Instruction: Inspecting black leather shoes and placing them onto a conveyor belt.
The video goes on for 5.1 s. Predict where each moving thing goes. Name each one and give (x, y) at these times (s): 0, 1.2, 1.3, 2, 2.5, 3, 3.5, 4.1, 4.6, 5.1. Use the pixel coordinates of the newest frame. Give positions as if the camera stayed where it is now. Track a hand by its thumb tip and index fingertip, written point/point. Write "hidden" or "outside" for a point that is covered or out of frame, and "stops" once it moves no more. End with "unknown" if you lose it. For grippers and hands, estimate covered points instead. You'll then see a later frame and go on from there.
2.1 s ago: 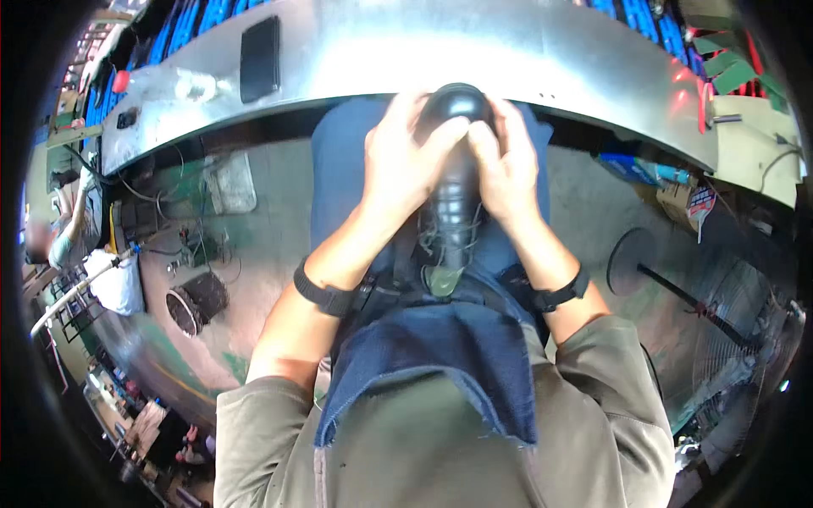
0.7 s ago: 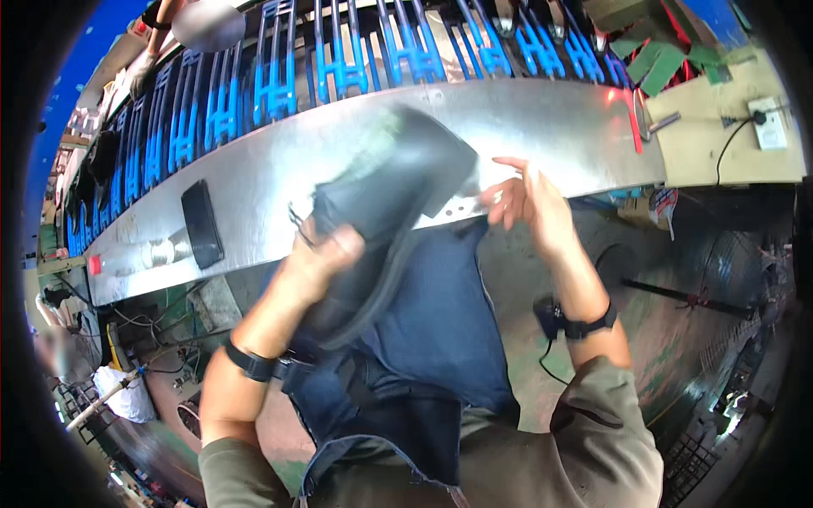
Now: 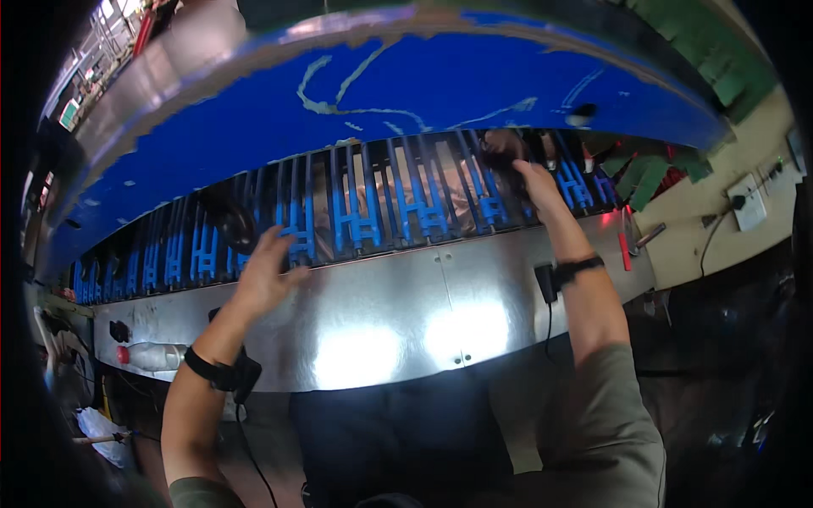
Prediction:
black leather shoe: (506, 163) (519, 306) (528, 308) outside (452, 507) outside outside outside outside outside
black rubber sole: hidden (260, 102) (303, 470) (352, 460) outside outside outside outside outside outside
left hand: (303, 273)/(291, 237) (267, 331)/(223, 129) outside (301, 405)/(292, 387) (254, 468)/(307, 467) outside outside outside outside outside
right hand: (515, 164)/(522, 165) (529, 320)/(549, 299) (538, 314)/(559, 291) (467, 458)/(457, 441) (499, 440)/(452, 450) outside outside outside outside outside/(425, 501)

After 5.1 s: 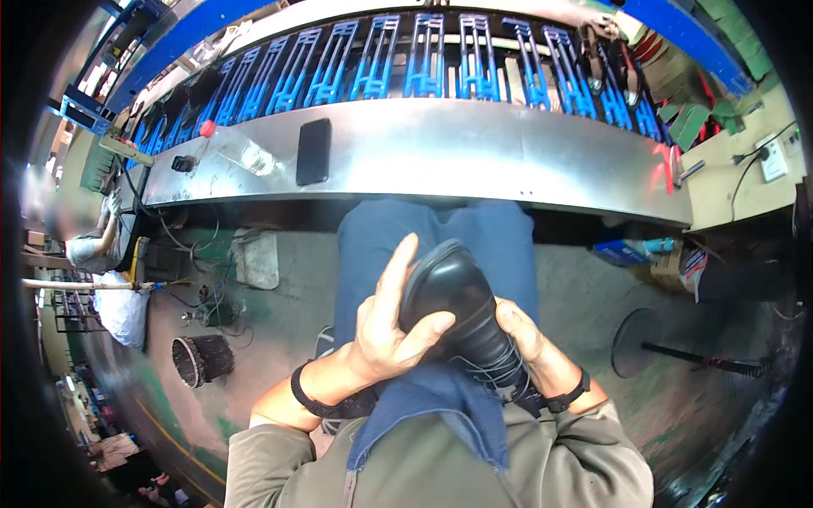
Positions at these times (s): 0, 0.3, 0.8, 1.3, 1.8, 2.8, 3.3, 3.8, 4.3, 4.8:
black leather shoe: (465, 315) (499, 300) (500, 306) (430, 274) (415, 311) (423, 345) (424, 346) (428, 314) (475, 224) (463, 219)
black rubber sole: (417, 277) (464, 260) (476, 262) (468, 284) (458, 310) (450, 296) (448, 312) (459, 287) (467, 293) (466, 271)
left hand: (448, 320)/(408, 238) (470, 301)/(450, 220) (471, 290)/(466, 225) (444, 268)/(406, 203) (402, 283)/(425, 222) (421, 267)/(409, 205) (411, 256)/(407, 210) (406, 233)/(435, 239) (437, 286)/(433, 235) (467, 278)/(455, 232)
right hand: (501, 304)/(448, 299) (520, 271)/(471, 274) (530, 267)/(469, 277) (443, 303)/(452, 263) (424, 275)/(442, 219) (422, 322)/(433, 242) (440, 319)/(436, 251) (480, 355)/(467, 315) (458, 250)/(467, 181) (479, 230)/(480, 203)

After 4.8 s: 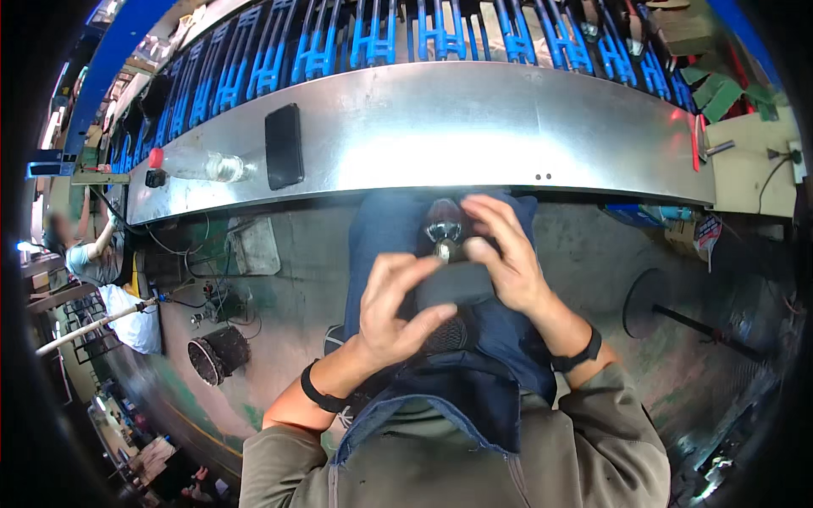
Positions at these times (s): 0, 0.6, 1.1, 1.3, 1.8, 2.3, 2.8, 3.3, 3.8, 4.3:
black leather shoe: (445, 235) (451, 208) (457, 315) (465, 339) (474, 327) (427, 339) (512, 336) (523, 298) (339, 46) (310, 34)
black rubber sole: (451, 302) (453, 253) (462, 379) (460, 383) (464, 366) hidden hidden hidden (304, 33) hidden
left hand: (452, 311)/(433, 260) (446, 262)/(433, 217) (463, 394)/(469, 274) (455, 375)/(478, 305) (453, 364)/(438, 280) (421, 309)/(415, 256) (451, 350)/(453, 323) (497, 322)/(500, 269) (343, 26)/(327, 30) (438, 53)/(439, 8)
right hand: (466, 245)/(468, 205) (461, 260)/(473, 216) (473, 374)/(440, 333) (475, 358)/(447, 335) (524, 365)/(486, 307) (427, 300)/(435, 236) (596, 330)/(571, 300) (574, 260)/(548, 260) (585, 60)/(592, 56) (601, 46)/(591, 39)

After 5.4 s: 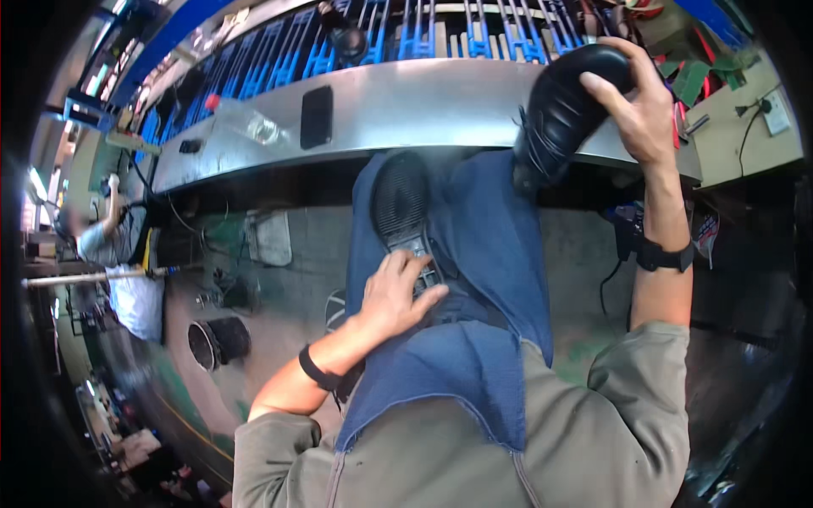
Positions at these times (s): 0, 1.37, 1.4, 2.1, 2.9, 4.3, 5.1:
black leather shoe: (565, 114) (425, 269) (424, 272) (423, 279) (421, 272) (480, 239) (377, 249)
black rubber sole: (404, 216) (380, 232) (382, 233) (394, 235) (398, 237) (481, 207) (443, 208)
left hand: (439, 290)/(429, 259) (333, 178)/(409, 185) (338, 186)/(415, 193) (345, 217)/(428, 208) (387, 279)/(405, 203) (474, 247)/(463, 167) (359, 187)/(419, 188)
right hand: (589, 87)/(598, 59) (487, 257)/(434, 262) (487, 263)/(433, 264) (484, 278)/(437, 267) (485, 274)/(438, 273) (528, 214)/(482, 223) (422, 219)/(443, 184)

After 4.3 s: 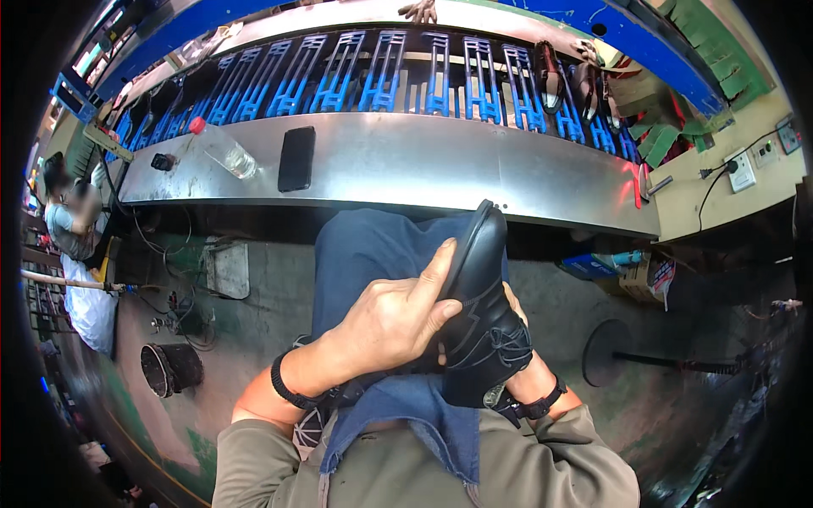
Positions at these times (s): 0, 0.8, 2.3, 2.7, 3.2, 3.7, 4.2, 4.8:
black leather shoe: (480, 317) (383, 316) (399, 329) (437, 291) (434, 234) (432, 201) (441, 200) (502, 291)
black rubber sole: (453, 269) (419, 272) (425, 299) (430, 299) (435, 300) (431, 243) (439, 240) (472, 363)
left hand: (453, 310)/(450, 241) (347, 249)/(400, 251) (358, 256)/(409, 254) (375, 239)/(399, 237) (436, 307)/(429, 266) (430, 245)/(419, 221) (437, 241)/(413, 203) (454, 309)/(468, 247)
right hand: (497, 278)/(456, 286) (407, 284)/(427, 253) (442, 359)/(435, 312) (436, 331)/(443, 286) (421, 251)/(428, 208) (438, 245)/(446, 217) (443, 204)/(436, 203) (539, 212)/(511, 200)

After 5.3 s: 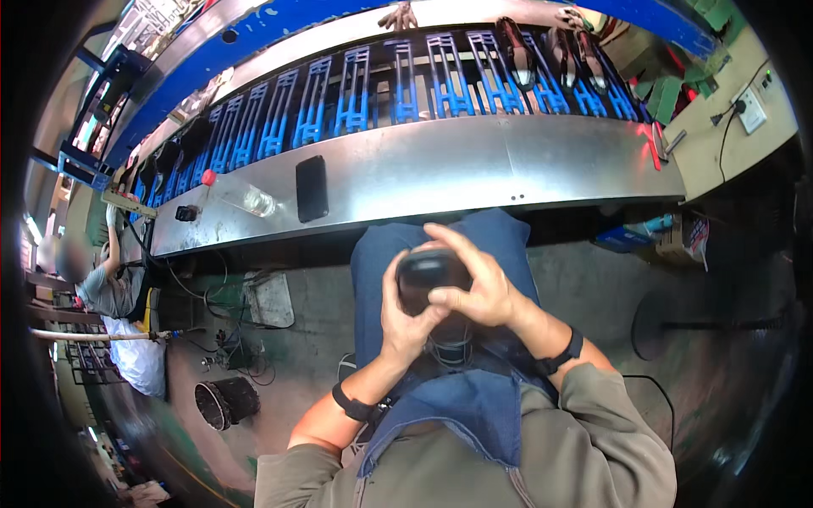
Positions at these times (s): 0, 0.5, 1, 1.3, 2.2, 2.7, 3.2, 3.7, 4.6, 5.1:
black leather shoe: (438, 298) (449, 271) (446, 261) (432, 264) (514, 261) (364, 107) (328, 86) hidden hidden hidden
black leather shoe: (516, 53) (516, 53) (516, 53) (516, 53) (516, 53) (516, 53) (517, 65) (566, 128) (591, 141) (565, 303)
black rubber sole: hidden hidden hidden hidden hidden hidden hidden outside (423, 286) (418, 291)
left hand: (445, 301)/(406, 252) (445, 244)/(432, 213) (448, 239)/(423, 215) (409, 246)/(415, 240) (486, 308)/(493, 252) (367, 90)/(353, 95) (361, 132)/(351, 101) outside (476, 348)/(469, 342) (369, 222)/(368, 214)
right hand: (433, 297)/(432, 226) (453, 245)/(454, 206) (451, 253)/(467, 216) (460, 282)/(465, 245) (557, 235)/(532, 243) (541, 105)/(541, 110) (519, 85)/(533, 67) (565, 182)/(581, 164) (591, 154)/(603, 125) (537, 256)/(534, 234)

